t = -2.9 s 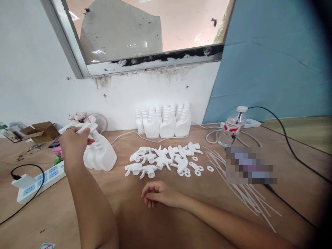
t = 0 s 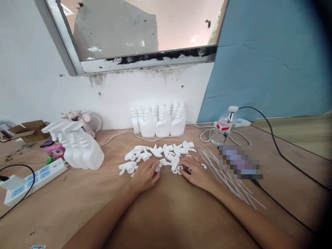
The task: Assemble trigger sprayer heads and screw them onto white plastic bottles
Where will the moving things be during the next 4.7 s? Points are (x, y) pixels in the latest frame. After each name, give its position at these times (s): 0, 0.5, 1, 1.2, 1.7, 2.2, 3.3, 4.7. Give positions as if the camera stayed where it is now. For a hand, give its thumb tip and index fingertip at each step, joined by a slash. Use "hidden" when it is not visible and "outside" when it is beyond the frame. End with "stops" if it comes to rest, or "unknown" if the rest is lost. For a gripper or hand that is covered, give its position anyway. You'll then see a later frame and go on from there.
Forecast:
white trigger sprayer head: (160, 165) (170, 183) (169, 182) (170, 183) (170, 182) stops
white ring gasket: (181, 169) (180, 172) (169, 178) (169, 180) (169, 179) (170, 180) hidden hidden
left hand: (157, 170)/(161, 163) (175, 190)/(170, 171) (172, 188)/(169, 172) (171, 188)/(168, 174) (172, 190)/(168, 176) (170, 190)/(169, 181) (169, 187)/(168, 179) (170, 189)/(172, 175)
right hand: (181, 168)/(178, 168) (181, 173)/(178, 169) (175, 185)/(168, 181) (176, 186)/(168, 181) (177, 188)/(170, 182) (173, 186)/(169, 182) (173, 185)/(167, 178) unknown

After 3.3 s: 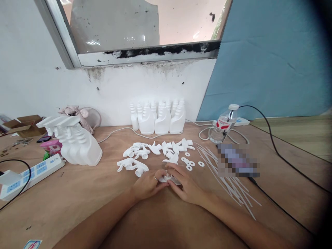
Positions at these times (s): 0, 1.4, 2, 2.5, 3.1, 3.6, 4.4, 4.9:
thin plastic dip tube: hidden hidden (208, 143) (200, 152) (197, 153) (188, 155) (179, 155) (176, 152)

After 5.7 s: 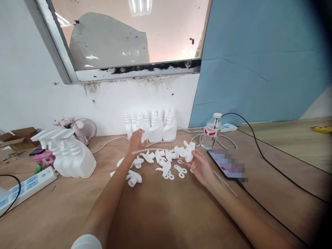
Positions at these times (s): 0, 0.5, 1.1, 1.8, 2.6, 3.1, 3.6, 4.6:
white trigger sprayer head: (187, 151) (190, 152) (192, 151) (193, 149) (186, 134) (157, 140) (151, 147) (152, 149)
white plastic bottle: (141, 129) (141, 132) (139, 130) (121, 139) (151, 153) (150, 175) (144, 181) (147, 183)
left hand: (147, 141)/(146, 133) (139, 139)/(135, 134) (138, 137)/(134, 132) (111, 142)/(113, 134) (141, 158)/(141, 148) (152, 166)/(152, 151) (149, 150)/(152, 144) (151, 150)/(148, 151)
right hand: (191, 151)/(191, 153) (194, 150)/(194, 152) (195, 152)/(194, 151) (193, 153)/(196, 150) (182, 144)/(185, 134) (158, 148)/(153, 150) (149, 160)/(146, 159) (148, 160)/(147, 156)

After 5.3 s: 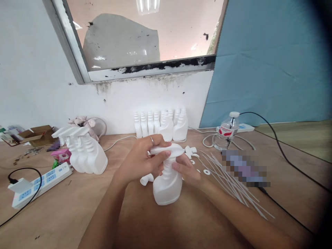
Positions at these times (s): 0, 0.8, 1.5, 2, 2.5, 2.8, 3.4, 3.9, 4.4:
white trigger sprayer head: (169, 150) (168, 148) (177, 158) (169, 155) (88, 125) (71, 131) (76, 131) (78, 132) (85, 134)
white plastic bottle: (168, 185) (167, 181) (175, 191) (171, 199) (104, 153) (101, 157) (100, 158) (100, 157) (102, 159)
left hand: (171, 151)/(167, 153) (166, 149)/(166, 147) (154, 143)/(158, 140) (161, 151)/(155, 152) (92, 128)/(87, 132) (95, 131)/(89, 133) (94, 132)/(82, 137) (89, 131)/(70, 129) (155, 173)/(153, 172)
right hand: (168, 165)/(162, 159) (163, 159)/(164, 148) (166, 172)/(162, 170) (167, 181)/(153, 165) (194, 151)/(198, 146) (195, 153)/(198, 149) (193, 157)/(193, 153) (191, 161)/(190, 160) (185, 178)/(187, 179)

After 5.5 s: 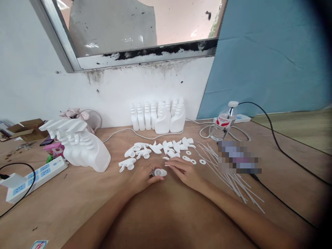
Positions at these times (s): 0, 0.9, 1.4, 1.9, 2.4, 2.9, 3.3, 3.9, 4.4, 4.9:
white trigger sprayer head: (159, 173) (159, 176) (161, 177) stops
white ring gasket: (166, 161) (160, 171) (161, 172) (161, 173) (161, 173) hidden hidden hidden hidden hidden
thin plastic dip tube: hidden hidden hidden hidden hidden hidden hidden (214, 164) (207, 147) (188, 143)
left hand: (163, 179)/(163, 169) (161, 181)/(160, 175) (160, 182)/(160, 175) (161, 183)/(162, 177) (161, 181)/(159, 171) (161, 180)/(161, 171) (161, 180)/(162, 171) (162, 180)/(163, 171) (165, 187)/(164, 173) (165, 183)/(164, 168)
right hand: (172, 166)/(164, 165) (166, 180)/(159, 173) (166, 180)/(160, 176) (167, 182)/(162, 178) (167, 180)/(159, 172) (189, 152)/(188, 156) (198, 153)/(196, 151) (201, 149)/(196, 149) (190, 145)/(185, 144) (170, 165)/(167, 169)

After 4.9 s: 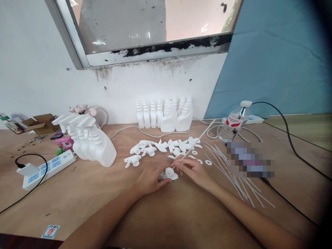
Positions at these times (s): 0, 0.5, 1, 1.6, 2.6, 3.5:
white trigger sprayer head: (169, 174) (170, 175) (169, 175) (167, 176) (229, 138) (285, 128)
thin plastic dip tube: (196, 142) (195, 147) (179, 145) (168, 148) hidden (223, 125)
white plastic bottle: (169, 119) (169, 119) (169, 119) (169, 119) (170, 118) (157, 126)
left hand: (170, 181)/(170, 166) (171, 181)/(171, 168) (171, 181)/(171, 167) (171, 181)/(171, 171) (168, 120)/(163, 115) (150, 131)/(151, 123)
right hand: (177, 163)/(173, 167) (174, 166)/(171, 171) (171, 168)/(171, 174) (169, 168)/(171, 177) (219, 141)/(222, 132) (266, 135)/(260, 124)

